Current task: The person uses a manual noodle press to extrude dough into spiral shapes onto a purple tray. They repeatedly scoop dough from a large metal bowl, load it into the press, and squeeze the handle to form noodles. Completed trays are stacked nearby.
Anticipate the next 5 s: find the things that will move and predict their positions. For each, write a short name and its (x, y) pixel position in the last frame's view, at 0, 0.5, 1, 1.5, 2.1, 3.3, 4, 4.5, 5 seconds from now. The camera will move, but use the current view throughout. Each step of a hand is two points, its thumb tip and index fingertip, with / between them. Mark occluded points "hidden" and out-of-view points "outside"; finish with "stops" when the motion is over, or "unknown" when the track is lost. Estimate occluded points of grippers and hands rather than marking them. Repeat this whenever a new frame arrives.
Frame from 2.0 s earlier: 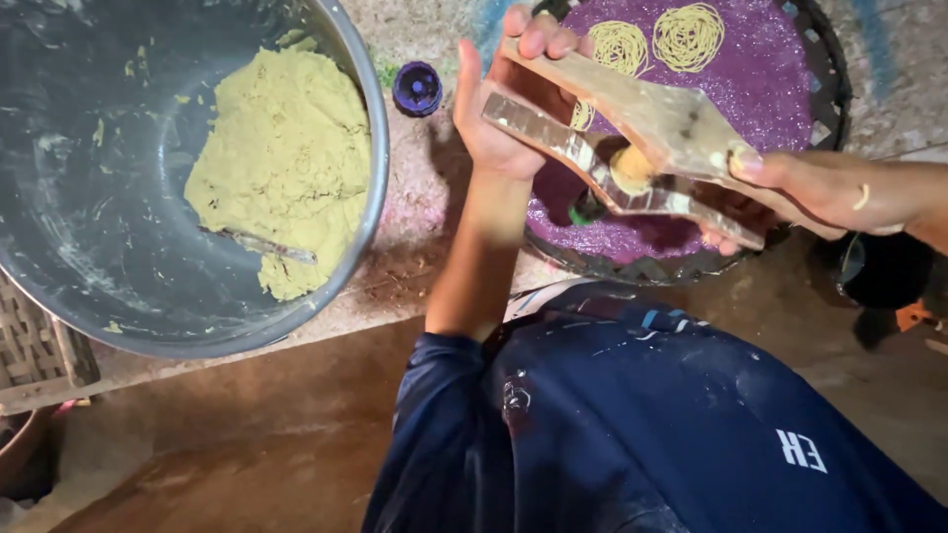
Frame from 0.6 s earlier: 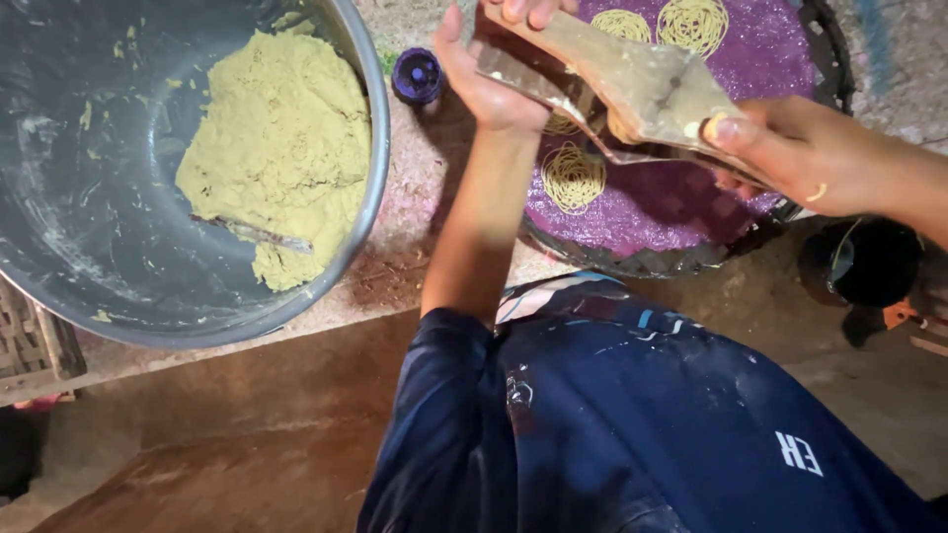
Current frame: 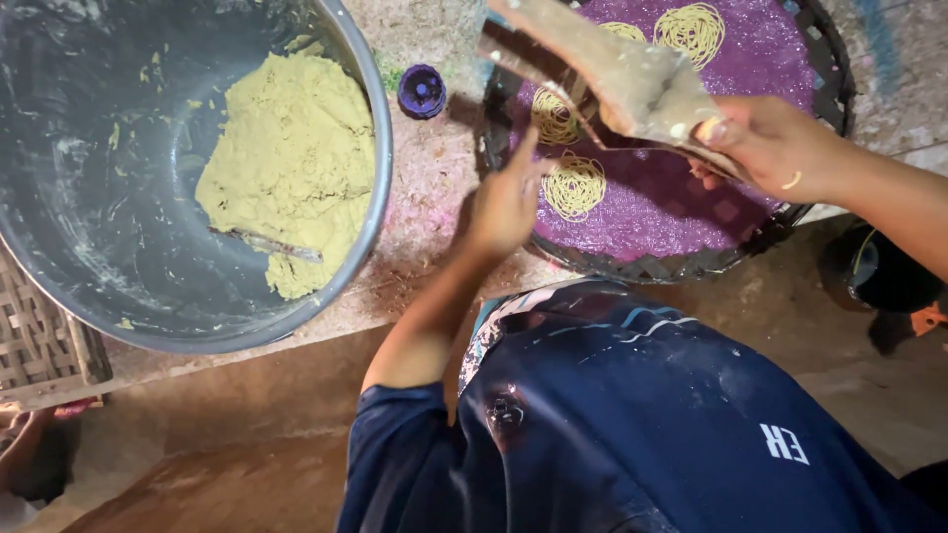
wooden noodle press: (622, 86) (673, 128) (663, 98) (685, 70) (682, 45) (744, 55) (775, 33) (786, 13) (770, 12)
left hand: (537, 180)/(534, 128) (470, 23)/outside (506, 2)/(548, 22) outside outside outside outside outside (674, 48)/(675, 60)
right hand: (703, 130)/(691, 155) (768, 140)/(737, 176) (744, 103)/(747, 163) (770, 79)/(787, 143) (769, 67)/(764, 111) (823, 72)/(811, 136) (875, 46)/(872, 117) (883, 33)/(884, 99) (856, 54)/(854, 95)

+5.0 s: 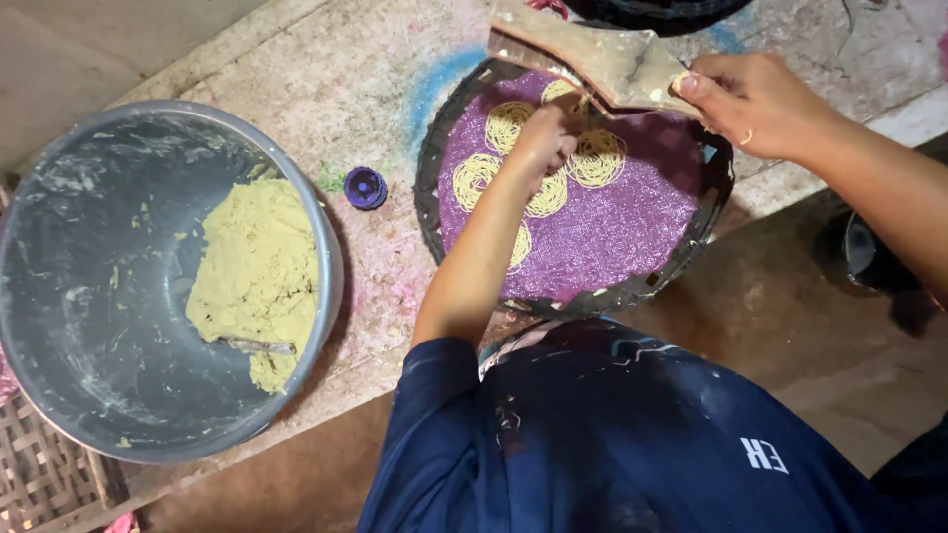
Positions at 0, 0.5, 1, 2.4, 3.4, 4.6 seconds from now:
wooden noodle press: (610, 67) (646, 57) (489, 423) (50, 399) (44, 394) (41, 340)
thin wooden spatula: (255, 345) (255, 345) (255, 345) hidden (320, 294) (219, 262)
left hand: (567, 104)/(575, 111) (565, 167)/(543, 104) (499, 461)/(521, 393) (83, 384)/(39, 375) (88, 378)/outside (91, 351)/(9, 345)
right hand: (683, 84)/(702, 113) (704, 117)/(694, 122) (570, 427)/(570, 357) (233, 322)/(233, 312) (325, 289)/(322, 276) (210, 323)/(180, 301)

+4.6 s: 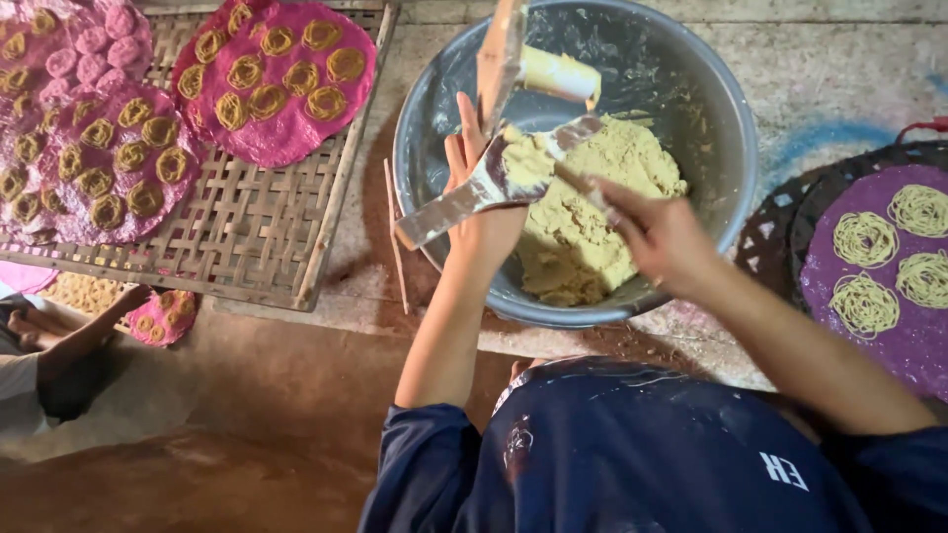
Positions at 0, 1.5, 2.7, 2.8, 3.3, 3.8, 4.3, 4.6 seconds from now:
wooden noodle press: (511, 145) (753, 261) outside outside outside outside outside outside
round black tray with purple liner: (889, 266) (889, 266) (903, 300) (882, 293) (871, 301) outside stops
thin wooden spatula: (575, 181) (507, 176) stops
left hand: (522, 179)/(499, 132) (688, 293)/(693, 257) (777, 313)/(745, 260) (767, 333)/(730, 284) (752, 225)/(751, 193) (864, 180)/(908, 190) (856, 184)/(882, 195) (847, 185)/(881, 199)
right hand: (620, 225)/(603, 191) (921, 272)/(933, 190) outside outside outside outside outside outside

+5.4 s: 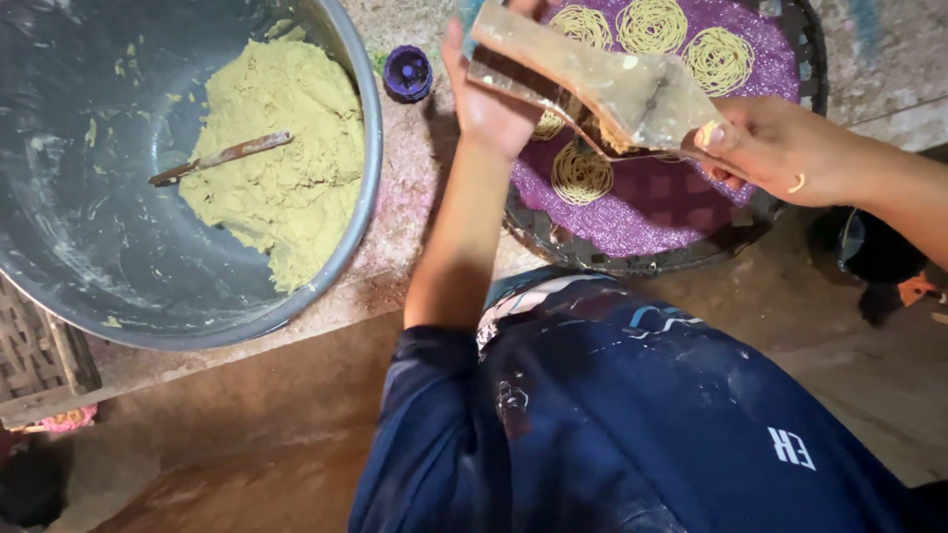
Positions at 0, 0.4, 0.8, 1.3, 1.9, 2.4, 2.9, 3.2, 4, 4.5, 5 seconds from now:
wooden noodle press: (615, 101) (608, 104) (670, 140) (690, 160) (708, 129) (713, 118) (692, 129) (761, 117) (790, 130) (824, 114) (847, 108)
left hand: (467, 36)/(521, 17) (553, 155)/(544, 113) (487, 88)/(566, 45) (549, 38)/(582, 74) (555, 4)/(596, 38) outside/(600, 23) (614, 163)/(628, 132) (636, 185)/(630, 118) (712, 1)/(708, 43) outside/(734, 16) outside
right hand: (699, 132)/(714, 170) (682, 142)/(687, 161) (757, 172)/(729, 221) (757, 184)/(762, 235) (791, 169)/(797, 215) (797, 159)/(805, 201) (767, 172)/(767, 199) (841, 170)/(814, 211) (861, 163)/(854, 203) (903, 155)/(886, 195) (928, 142)/(912, 177)

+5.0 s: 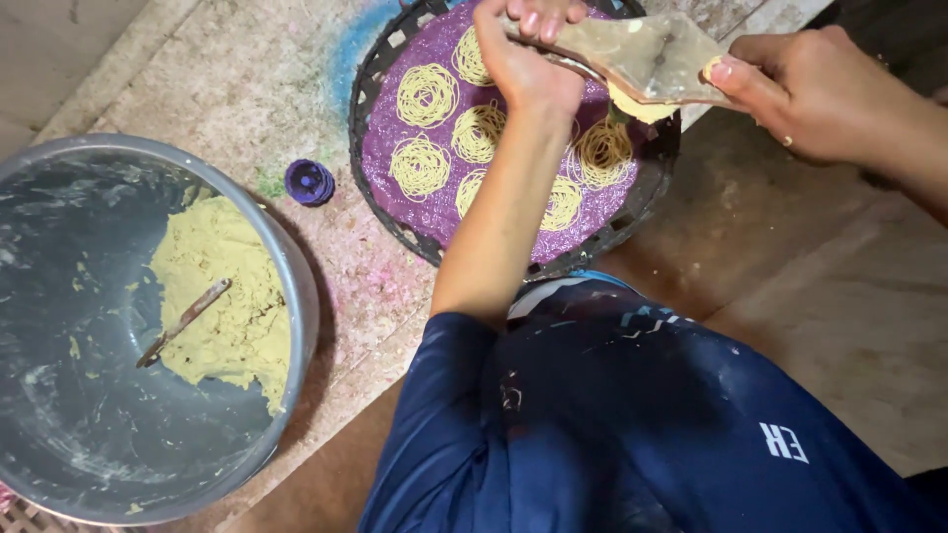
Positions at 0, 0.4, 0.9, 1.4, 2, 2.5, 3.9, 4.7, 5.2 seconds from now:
wooden noodle press: (637, 67) (628, 63) (860, 72) (837, 64) (430, 278) (425, 418) (413, 285) (365, 293) (328, 310)
round black tray with purple liner: (514, 126) (514, 126) (533, 129) (516, 136) (468, 110) stops
yellow noodle spiral: (558, 203) (558, 203) (558, 203) (558, 203) (558, 203) (558, 203) (558, 203) (495, 225) (461, 237)
left hand: outside/(516, 6) (565, 77)/(588, 74) (469, 250)/(444, 207) (405, 233)/(382, 199) (483, 247)/(450, 204) (443, 432)/(446, 369) (435, 337)/(413, 308) (406, 326)/(384, 302) (370, 332)/(357, 318)
right hand: (717, 64)/(737, 91) (712, 80)/(728, 100) (876, 131)/(796, 137) (831, 132)/(768, 116) (568, 268)/(566, 190) (494, 374)/(503, 337) (442, 278)/(401, 254) (351, 346)/(320, 347) (464, 254)/(450, 216)

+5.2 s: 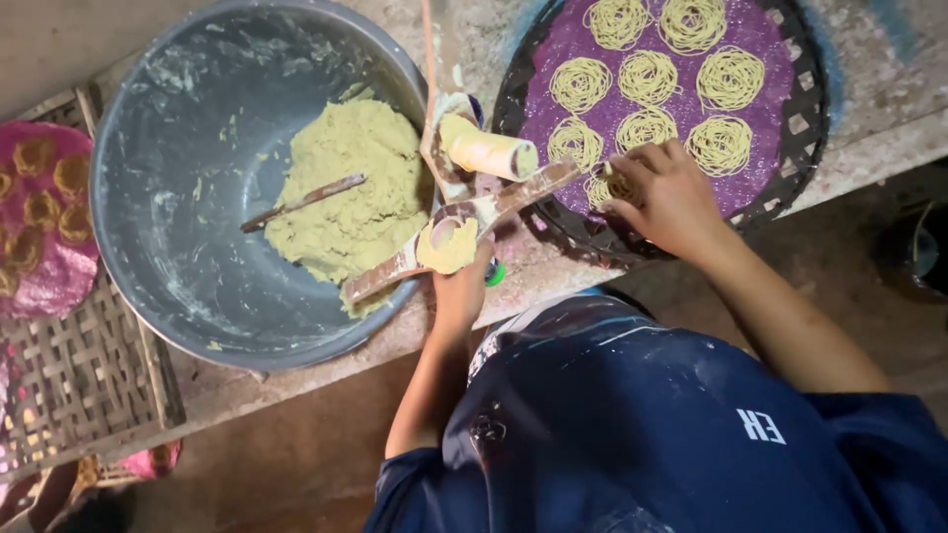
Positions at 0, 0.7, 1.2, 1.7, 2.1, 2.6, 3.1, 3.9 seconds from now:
wooden noodle press: (456, 207) (486, 247) (295, 350) (197, 315) (195, 284) (205, 282) (166, 278) (242, 226)
thin wooden spatula: (304, 201) (304, 201) (304, 201) hidden hidden hidden (400, 253) (297, 215)
yellow noodle spiral: (609, 188) (689, 175) hidden hidden hidden hidden hidden hidden
left hand: (484, 243)/(477, 226) (527, 273)/(515, 251) (350, 340)/(310, 337) (231, 315)/(189, 312) (230, 285)/(179, 272) (239, 277)/(182, 262) (211, 275)/(127, 266) (283, 231)/(242, 208)
right hand: (609, 203)/(613, 163) (695, 181)/(695, 156) (604, 258)/(577, 225) (363, 182)/(355, 170) (355, 208)/(359, 209) (388, 254)/(383, 235) (443, 231)/(421, 228) (356, 189)/(338, 187)

